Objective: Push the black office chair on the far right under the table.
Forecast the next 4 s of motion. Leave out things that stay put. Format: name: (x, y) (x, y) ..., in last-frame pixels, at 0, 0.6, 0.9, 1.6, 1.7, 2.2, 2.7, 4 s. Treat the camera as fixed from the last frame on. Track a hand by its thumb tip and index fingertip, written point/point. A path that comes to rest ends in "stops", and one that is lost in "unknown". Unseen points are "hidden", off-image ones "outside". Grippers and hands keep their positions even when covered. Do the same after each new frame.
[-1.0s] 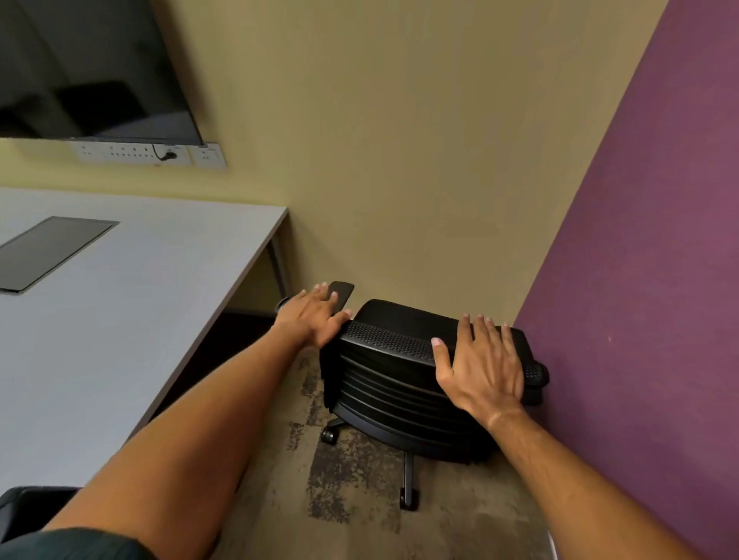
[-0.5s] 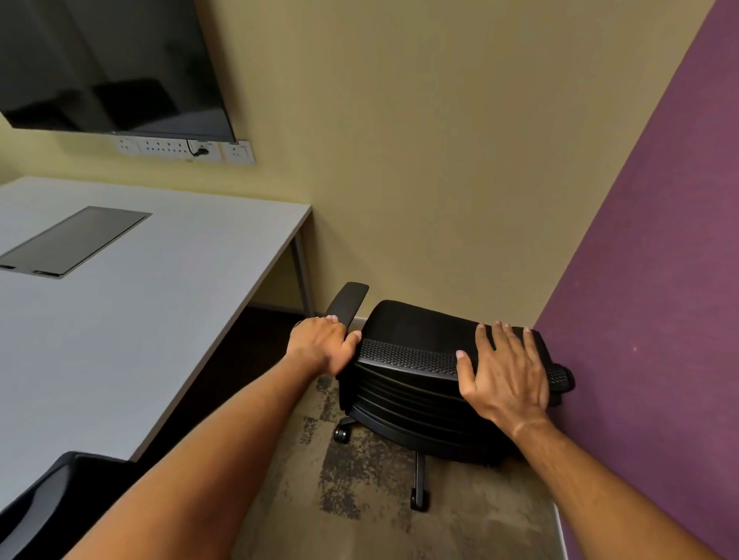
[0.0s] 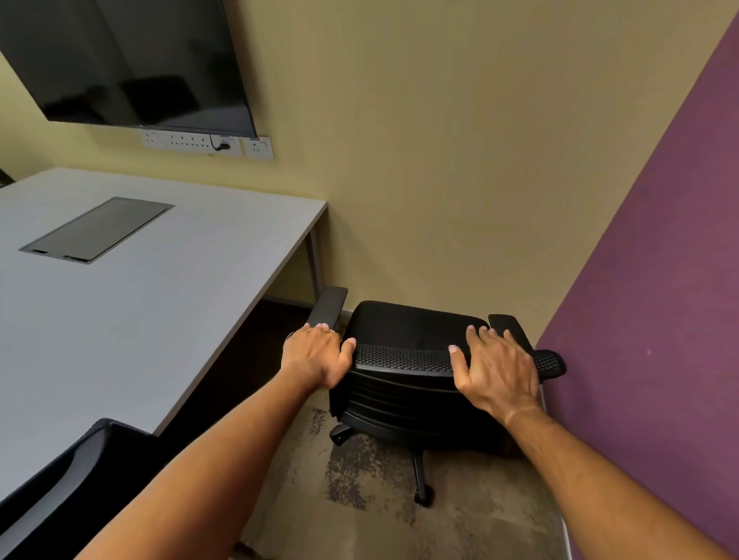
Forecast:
black office chair with mesh back: (425, 387) (361, 377) (340, 355) (328, 305) (329, 299) (332, 272) (331, 248) (320, 237)
left hand: (352, 335)/(329, 349) (301, 334)/(274, 329) (279, 323)/(250, 323) (286, 282)/(254, 283) (290, 276)/(258, 277) (301, 250)/(266, 257) (293, 235)/(251, 240) (274, 224)/(232, 219)
right hand: (456, 349)/(476, 332) (403, 322)/(417, 307) (373, 298)/(384, 284) (351, 246)/(351, 230) (350, 239)/(348, 225) (342, 219)/(335, 208) (325, 206)/(312, 191) (302, 198)/(286, 173)

